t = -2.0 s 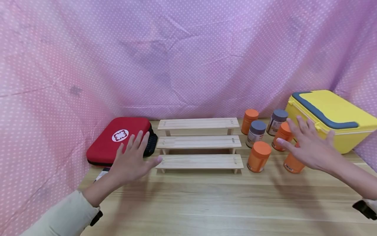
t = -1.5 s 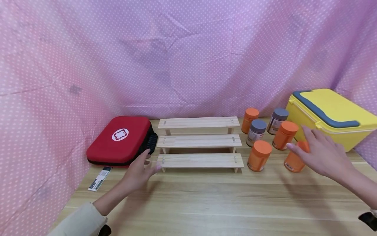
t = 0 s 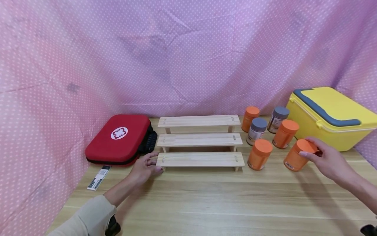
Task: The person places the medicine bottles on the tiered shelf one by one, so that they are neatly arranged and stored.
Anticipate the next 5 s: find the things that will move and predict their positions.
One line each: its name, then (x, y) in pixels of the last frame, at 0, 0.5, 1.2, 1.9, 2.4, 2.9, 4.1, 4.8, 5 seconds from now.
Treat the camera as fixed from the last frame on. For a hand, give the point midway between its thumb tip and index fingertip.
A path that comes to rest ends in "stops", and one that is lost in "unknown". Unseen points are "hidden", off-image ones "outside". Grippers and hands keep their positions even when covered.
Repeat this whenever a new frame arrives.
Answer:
orange medicine bottle: (299, 155) (306, 140) (230, 97) (188, 108) stops
right hand: (303, 148) (311, 131) (229, 87) (182, 99) (183, 97) (222, 104) (261, 146) stops

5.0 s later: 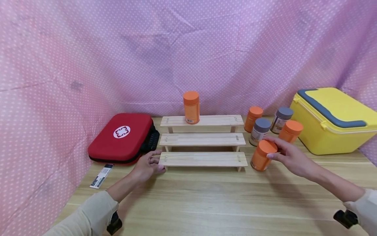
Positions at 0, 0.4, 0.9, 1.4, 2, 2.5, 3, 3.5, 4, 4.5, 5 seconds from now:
orange medicine bottle: (263, 155) (272, 138) (250, 107) (222, 106) stops
orange medicine bottle: (290, 132) (290, 132) (290, 132) (290, 132) (290, 132) (290, 132) (290, 132) (288, 135) (288, 135) (286, 140) (266, 137)
right hand: (265, 147) (276, 129) (254, 96) (220, 96) (223, 93) (270, 122) (292, 128) (289, 126) (291, 127) (290, 131) (272, 128)

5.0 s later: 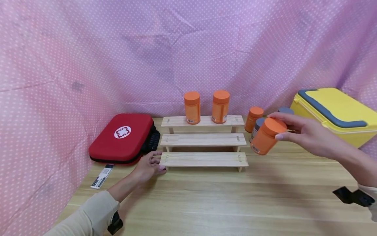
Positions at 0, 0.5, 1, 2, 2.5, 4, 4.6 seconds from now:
orange medicine bottle: (267, 136) (222, 131) (192, 131) stops
right hand: (273, 128) (222, 122) (188, 122) (228, 135) (272, 139) (261, 123) (261, 124)

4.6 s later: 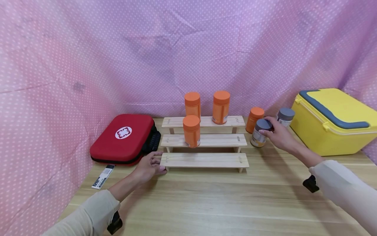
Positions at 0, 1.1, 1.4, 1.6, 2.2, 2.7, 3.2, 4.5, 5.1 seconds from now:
gray-capped medicine bottle: (261, 133) (281, 135) (279, 132) (275, 125) (226, 126) (220, 130) stops
gray-capped medicine bottle: (285, 116) (285, 116) (285, 116) (285, 116) (285, 116) (285, 116) (285, 116) (285, 116) (278, 123)
right hand: (262, 124) (287, 128) (284, 124) (278, 118) (227, 118) (219, 123) (226, 120) (283, 108) (281, 106)

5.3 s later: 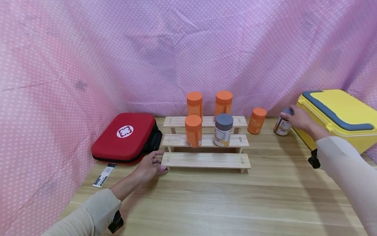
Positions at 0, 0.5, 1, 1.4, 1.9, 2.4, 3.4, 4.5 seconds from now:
gray-capped medicine bottle: (284, 123) (284, 122) (282, 132) (280, 140) (257, 154) (207, 155) (196, 152) (196, 152)
right hand: (286, 108) (286, 109) (285, 122) (285, 131) (259, 142) (205, 147) (187, 144) (262, 131)

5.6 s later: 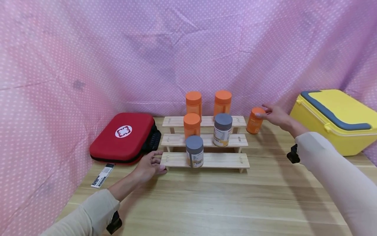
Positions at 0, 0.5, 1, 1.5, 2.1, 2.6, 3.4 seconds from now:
orange medicine bottle: (255, 121) (255, 121) (255, 121) (265, 125) (275, 144) (266, 158) hidden
right hand: (259, 109) (255, 113) (255, 113) (267, 118) (280, 135) (272, 148) unknown

